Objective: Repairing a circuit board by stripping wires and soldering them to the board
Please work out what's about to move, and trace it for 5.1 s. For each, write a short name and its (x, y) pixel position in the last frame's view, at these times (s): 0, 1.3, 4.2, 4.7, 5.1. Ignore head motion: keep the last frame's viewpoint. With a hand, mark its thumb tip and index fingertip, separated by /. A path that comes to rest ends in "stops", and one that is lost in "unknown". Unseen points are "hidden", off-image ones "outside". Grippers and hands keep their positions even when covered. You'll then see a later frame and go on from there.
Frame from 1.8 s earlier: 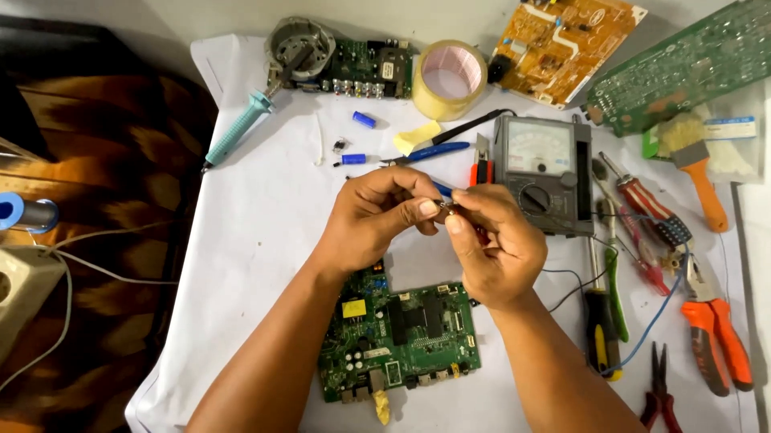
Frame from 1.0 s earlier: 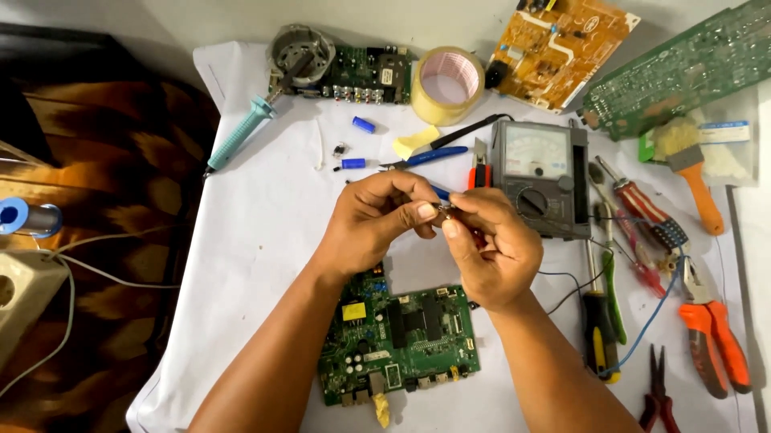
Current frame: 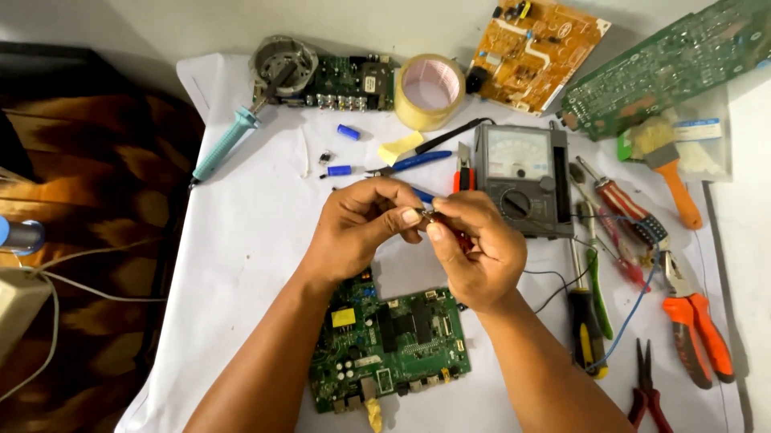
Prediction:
red and black multimeter probes: (452, 232) (451, 232) (462, 180) (458, 208) (445, 212)
right hand: (437, 225)/(439, 207) (434, 226)/(442, 208) (440, 189)/(444, 218) (439, 223)/(466, 183) (440, 226)/(451, 195)

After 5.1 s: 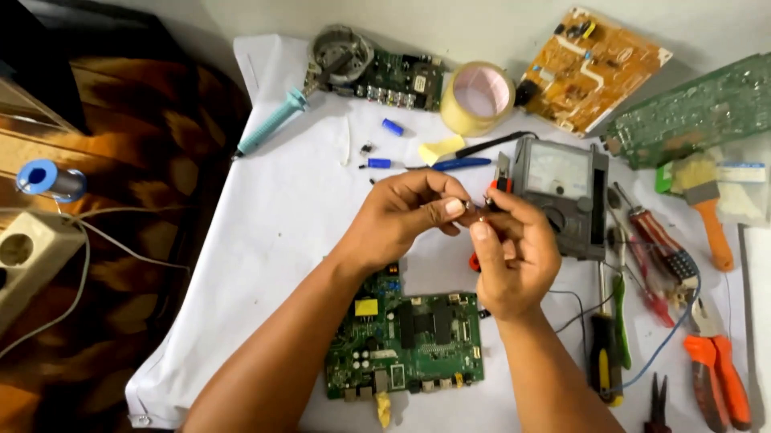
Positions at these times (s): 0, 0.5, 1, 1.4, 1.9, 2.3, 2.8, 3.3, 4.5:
red and black multimeter probes: (485, 213) (484, 219) (489, 231) (490, 233) (487, 227) (489, 231) (488, 232) (490, 234) (501, 214)
left hand: (460, 206)/(464, 198) (461, 209)/(465, 202) (462, 210)/(466, 202) (459, 211)/(464, 205) (461, 208)/(467, 201) (460, 211)/(466, 204) (459, 212)/(464, 204) (459, 214)/(464, 206) (465, 220)/(466, 213)
right hand: (478, 226)/(494, 197) (475, 227)/(485, 210) (475, 226)/(483, 208) (474, 227)/(483, 210) (477, 225)/(484, 206) (474, 226)/(482, 209) (475, 226)/(481, 209) (474, 227)/(483, 209) (476, 224)/(511, 193)

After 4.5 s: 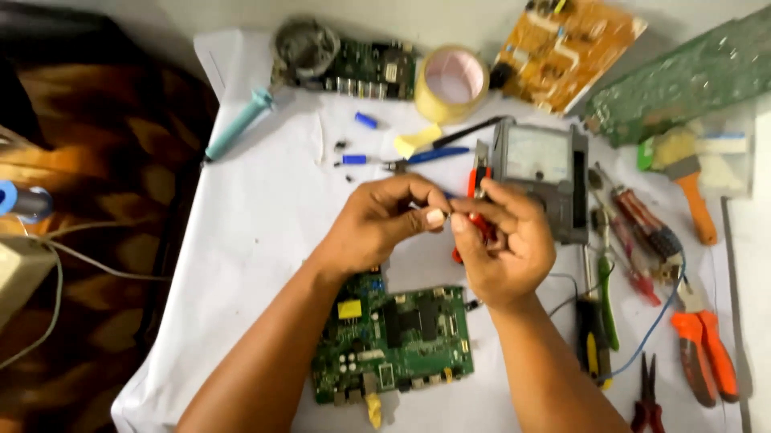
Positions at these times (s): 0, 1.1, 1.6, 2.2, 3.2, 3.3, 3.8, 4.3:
small black electronic component: (447, 214) (447, 215) (434, 199) (440, 204) (448, 213) stops
red and black multimeter probes: (478, 208) (479, 211) (466, 218) (472, 213) (480, 210) (475, 212) (465, 223) (467, 228)
left hand: (441, 217)/(442, 210) (441, 212)/(443, 210) (428, 196)/(433, 200) (433, 207)/(433, 203) (442, 210)/(443, 206) (436, 206)/(439, 200) stops
right hand: (453, 221)/(487, 186) (458, 215)/(487, 186) (451, 219)/(465, 190) (452, 225)/(476, 190) (460, 218)/(488, 185) (456, 221)/(480, 186) (451, 224)/(464, 198) (452, 224)/(463, 206)

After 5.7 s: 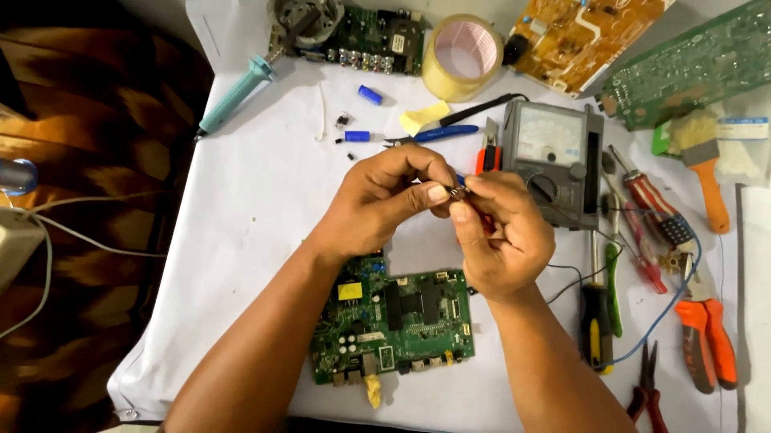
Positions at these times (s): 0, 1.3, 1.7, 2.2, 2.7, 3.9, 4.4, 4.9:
small black electronic component: (452, 192) (451, 193) (450, 191) (450, 194) (450, 193) (448, 207) stops
red and black multimeter probes: (478, 213) (477, 213) (476, 212) (476, 215) (477, 215) (494, 207) stops
left hand: (441, 191)/(445, 180) (439, 191)/(444, 179) (439, 187)/(445, 175) (439, 191)/(444, 181) (439, 193)/(445, 180) (442, 207)/(445, 196) (443, 214)/(447, 201) (441, 213)/(444, 200)
right hand: (460, 205)/(472, 186) (460, 207)/(471, 187) (456, 206)/(471, 186) (457, 207)/(471, 189) (457, 209)/(470, 189) (462, 214)/(508, 188) (468, 217)/(519, 188) (463, 219)/(513, 193)

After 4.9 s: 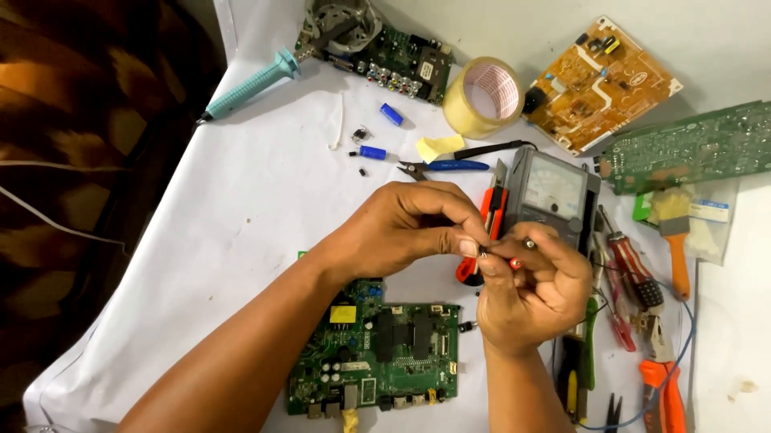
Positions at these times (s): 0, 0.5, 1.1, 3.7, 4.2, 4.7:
small black electronic component: (482, 250) (460, 209) hidden hidden hidden hidden
red and black multimeter probes: (520, 254) (522, 239) (522, 238) hidden hidden (483, 201)
left hand: (477, 250)/(481, 237) (459, 215)/(461, 201) (375, 178)/(372, 172) unknown
right hand: (485, 256)/(538, 238) (486, 239)/(533, 220) (490, 235)/(535, 214) unknown

